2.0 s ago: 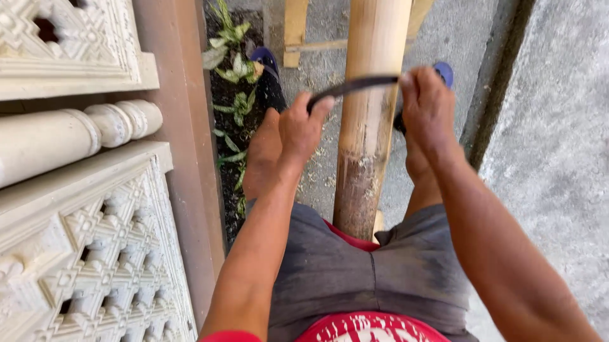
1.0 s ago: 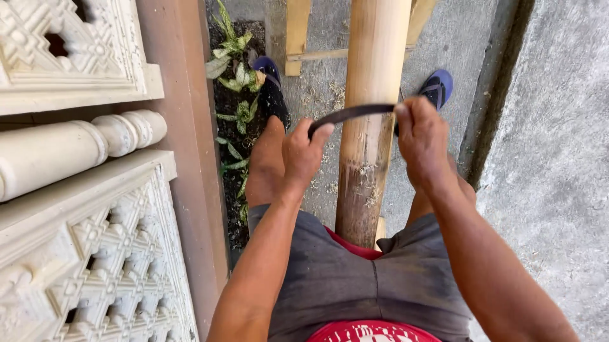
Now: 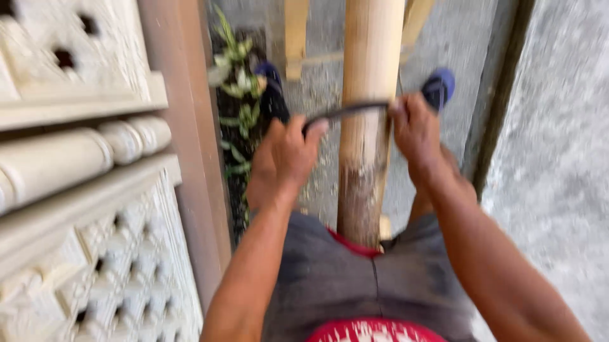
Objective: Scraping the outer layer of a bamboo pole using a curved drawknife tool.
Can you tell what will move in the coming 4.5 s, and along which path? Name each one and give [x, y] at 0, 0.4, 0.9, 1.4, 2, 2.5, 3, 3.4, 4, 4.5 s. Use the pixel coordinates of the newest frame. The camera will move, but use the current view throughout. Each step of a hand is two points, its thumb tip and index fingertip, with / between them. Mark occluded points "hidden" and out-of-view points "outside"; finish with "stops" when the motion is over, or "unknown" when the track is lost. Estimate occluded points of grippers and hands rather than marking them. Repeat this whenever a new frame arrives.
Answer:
curved dark drawknife blade: [348, 109] [345, 123] [344, 126] [342, 115] [341, 125] [342, 123] [341, 113] [341, 111] [340, 130] [350, 139]
left hand: [325, 134]/[313, 140] [324, 139]/[313, 146] [323, 131]/[310, 138] [323, 131]/[312, 140] [323, 134]/[310, 142] [322, 132]/[309, 139] [321, 138]/[310, 147] [322, 130]/[312, 140] [323, 133]/[314, 140] [330, 143]/[320, 151]
right hand: [393, 112]/[394, 120] [390, 120]/[392, 124] [391, 108]/[394, 116] [387, 108]/[392, 114] [387, 109]/[393, 116] [388, 107]/[392, 110] [388, 113]/[390, 122] [388, 102]/[390, 115] [384, 111]/[392, 119] [404, 134]/[406, 147]

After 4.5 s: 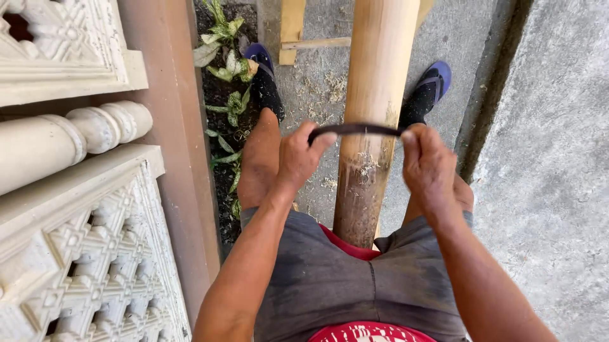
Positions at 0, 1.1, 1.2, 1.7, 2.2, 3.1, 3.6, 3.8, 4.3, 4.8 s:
curved dark drawknife blade: [354, 128] [350, 154] [352, 147] [348, 114] [345, 133] [348, 156] [345, 125] [344, 136] [340, 143] [338, 124]
left hand: [333, 132]/[320, 140] [331, 159]/[315, 163] [332, 153]/[316, 157] [330, 137]/[314, 142] [327, 142]/[309, 146] [330, 159]/[314, 161] [328, 139]/[312, 146] [326, 142]/[312, 148] [321, 151]/[308, 153] [322, 139]/[308, 143]
right hand: [412, 126]/[411, 140] [400, 149]/[404, 156] [402, 147]/[406, 152] [386, 126]/[400, 124] [385, 131]/[396, 134] [390, 151]/[399, 154] [386, 119]/[398, 124] [386, 127]/[399, 135] [380, 137]/[394, 141] [377, 118]/[389, 121]

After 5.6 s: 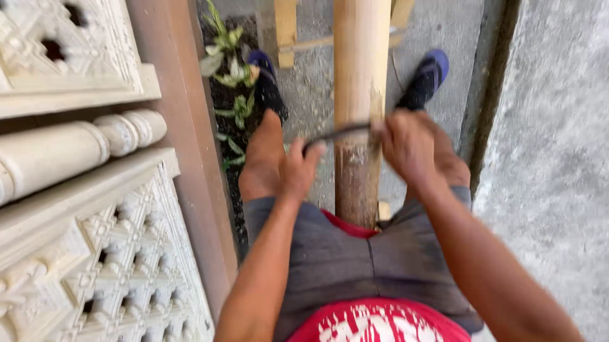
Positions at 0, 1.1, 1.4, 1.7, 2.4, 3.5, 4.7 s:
curved dark drawknife blade: [341, 132] [348, 144] [349, 146] [347, 157] [352, 137] [345, 127] [342, 145]
left hand: [323, 149]/[311, 158] [327, 150]/[315, 151] [331, 149]/[317, 152] [328, 157]/[316, 157] [331, 165]/[318, 169] [327, 156]/[313, 158] [325, 152]/[313, 154]
right hand: [375, 127]/[386, 129] [384, 134]/[394, 139] [387, 139]/[394, 141] [382, 155]/[389, 157] [391, 181]/[399, 181] [389, 149]/[399, 148] [379, 142]/[390, 142]

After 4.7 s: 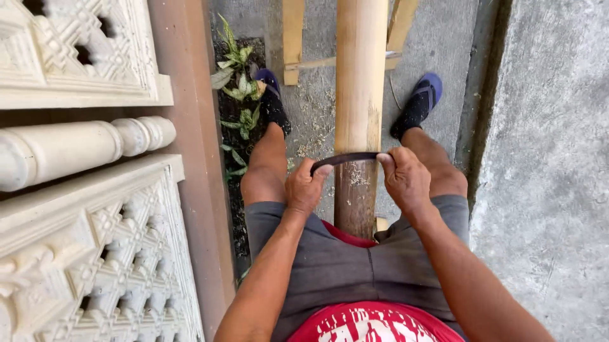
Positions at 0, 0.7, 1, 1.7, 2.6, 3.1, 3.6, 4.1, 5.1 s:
curved dark drawknife blade: [346, 157] [352, 153] [353, 146] [353, 156] [352, 160] [353, 155] [353, 167] [355, 159] [347, 159]
left hand: [330, 163]/[318, 166] [336, 170]/[322, 172] [335, 169]/[321, 172] [334, 169]/[321, 169] [335, 178]/[329, 178] [337, 180]/[327, 186] [337, 177]/[326, 182] [337, 173]/[327, 176] [330, 169]/[320, 172]
right hand: [381, 154]/[391, 154] [389, 159]/[395, 161] [387, 157]/[394, 159] [386, 162]/[393, 164] [382, 149]/[389, 145] [381, 152]/[392, 149] [386, 149]/[393, 146] [390, 143]/[397, 141] [381, 148]/[390, 144]

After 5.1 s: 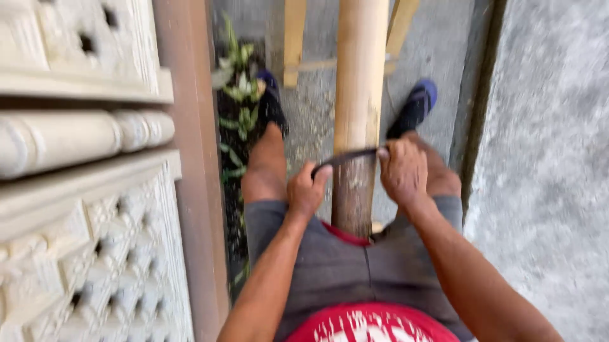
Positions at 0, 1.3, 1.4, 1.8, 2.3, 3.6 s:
curved dark drawknife blade: [346, 156] [348, 144] [347, 162] [346, 144] [351, 159] [261, 168]
left hand: [329, 165]/[319, 169] [331, 165]/[320, 171] [330, 168]/[320, 171] [330, 159]/[319, 162] [330, 160]/[319, 162] [252, 197]/[258, 202]
right hand: [380, 145]/[388, 141] [382, 144]/[389, 145] [382, 153]/[391, 152] [382, 143]/[392, 140] [383, 159]/[392, 156] [372, 142]/[392, 117]

